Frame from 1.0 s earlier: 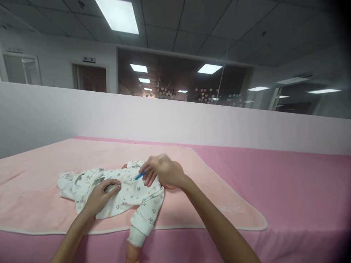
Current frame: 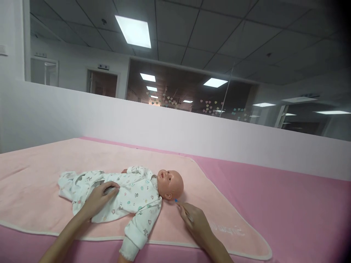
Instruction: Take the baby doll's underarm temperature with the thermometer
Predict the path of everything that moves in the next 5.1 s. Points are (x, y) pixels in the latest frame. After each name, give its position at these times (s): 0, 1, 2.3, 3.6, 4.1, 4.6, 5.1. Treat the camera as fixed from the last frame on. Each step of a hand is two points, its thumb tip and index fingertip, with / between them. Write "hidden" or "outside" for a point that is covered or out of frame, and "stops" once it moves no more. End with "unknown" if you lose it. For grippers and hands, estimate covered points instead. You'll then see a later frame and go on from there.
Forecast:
glass thermometer with blue tip: (180, 207) (173, 210) (177, 216) stops
left hand: (117, 188)/(119, 187) (146, 180)/(147, 179) (146, 178)/(147, 177) (142, 178)/(146, 176) (132, 182)/(136, 181) (132, 184)/(136, 180) (131, 182)/(134, 176)
right hand: (182, 206)/(176, 207) (175, 217)/(171, 206) (152, 181)/(146, 176) (149, 180)/(143, 177) (150, 182)/(143, 178) (138, 185)/(135, 180) (136, 185)/(134, 182)

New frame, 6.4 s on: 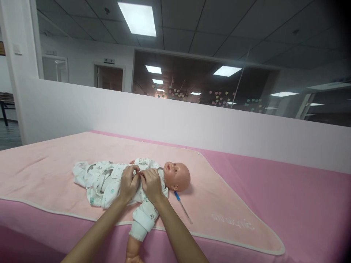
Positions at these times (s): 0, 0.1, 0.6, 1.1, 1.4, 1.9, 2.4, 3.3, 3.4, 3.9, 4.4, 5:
left hand: (138, 172)/(139, 171) (138, 173)/(139, 172) (129, 174)/(134, 171) (123, 174)/(126, 167) (122, 174)/(124, 168) (122, 174)/(123, 167) (122, 174)/(123, 169) (123, 175)/(124, 170) (123, 175)/(125, 170) (125, 174)/(128, 171) (125, 175)/(128, 171) (125, 175)/(124, 167)
right hand: (142, 174)/(139, 176) (143, 174)/(140, 176) (141, 175)/(139, 176) (129, 180)/(128, 180) (128, 181)/(128, 181) (128, 181)/(126, 181) (128, 178)/(128, 179) (129, 175)/(128, 179) (128, 175)/(127, 180) (131, 175)/(127, 177) stops

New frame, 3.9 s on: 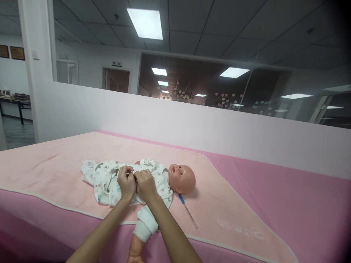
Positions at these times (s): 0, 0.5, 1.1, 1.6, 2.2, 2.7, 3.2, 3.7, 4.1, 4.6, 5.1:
glass thermometer with blue tip: (188, 210) (188, 210) (188, 210) (188, 210) (188, 210) (188, 210) (188, 210) (188, 210) (189, 208) (173, 178) hidden
left hand: (130, 175)/(133, 172) (131, 175)/(134, 172) (130, 176)/(129, 167) (130, 175)/(130, 168) (130, 175)/(130, 167) (130, 175)/(131, 167) (131, 177)/(133, 170) (154, 168)/(157, 170) (158, 175)/(158, 174) (151, 162)/(152, 164) (151, 161)/(153, 166)
right hand: (136, 175)/(132, 178) (137, 175)/(132, 178) (137, 176)/(132, 179) (136, 176)/(132, 181) (137, 177)/(133, 180) (136, 178)/(132, 180) (139, 186)/(135, 181) (182, 206)/(179, 207) (194, 210)/(190, 215) (167, 178)/(164, 179) (156, 167)/(156, 165)

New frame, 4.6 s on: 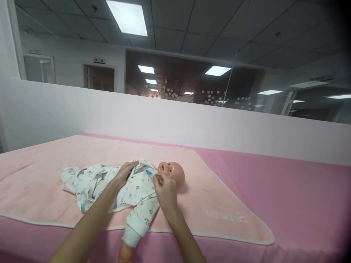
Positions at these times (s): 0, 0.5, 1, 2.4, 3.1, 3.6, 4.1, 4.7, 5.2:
right hand: (156, 176)/(153, 177) (145, 166)/(145, 164) (146, 165)/(145, 163) (149, 168)/(146, 168) (143, 169)/(140, 164) (142, 167)/(142, 165) (153, 175)/(151, 177) (163, 157)/(166, 166) (180, 162)/(176, 164)

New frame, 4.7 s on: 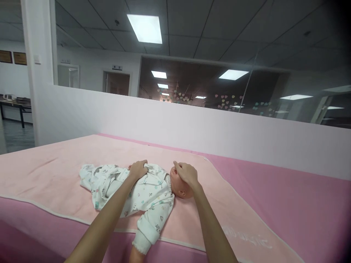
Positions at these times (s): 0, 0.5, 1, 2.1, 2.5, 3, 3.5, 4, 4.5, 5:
left hand: (144, 168)/(147, 166) (144, 168)/(147, 166) (144, 168)/(146, 166) (143, 168)/(145, 164) (143, 168)/(145, 164) (144, 168)/(145, 163) (143, 167)/(145, 163) (143, 168)/(145, 163) (132, 159)/(133, 153) (162, 176)/(163, 174)
right hand: (175, 163)/(177, 173) (193, 170)/(188, 171) (190, 166)/(185, 168) (188, 168)/(183, 171) (204, 168)/(207, 167) (188, 167)/(185, 170) (190, 168)/(188, 166) (189, 167)/(186, 168) (187, 168)/(184, 171) (187, 166)/(183, 170)

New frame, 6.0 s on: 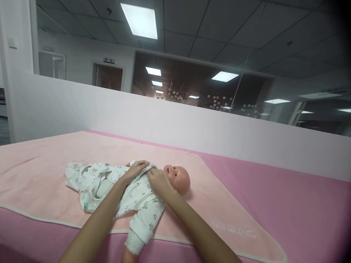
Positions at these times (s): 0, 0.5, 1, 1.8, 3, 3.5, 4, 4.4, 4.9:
left hand: (150, 163)/(151, 167) (151, 166)/(152, 163) (151, 167)/(152, 167) (154, 173)/(153, 174) (153, 171)/(152, 173) (148, 170)/(151, 169) stops
right hand: (152, 175)/(149, 175) (151, 174)/(150, 174) (156, 170)/(155, 171) (192, 200)/(190, 203) (193, 195)/(190, 192) (146, 177)/(143, 175) (152, 180)/(145, 175) (153, 178)/(146, 172) (153, 173)/(146, 170)

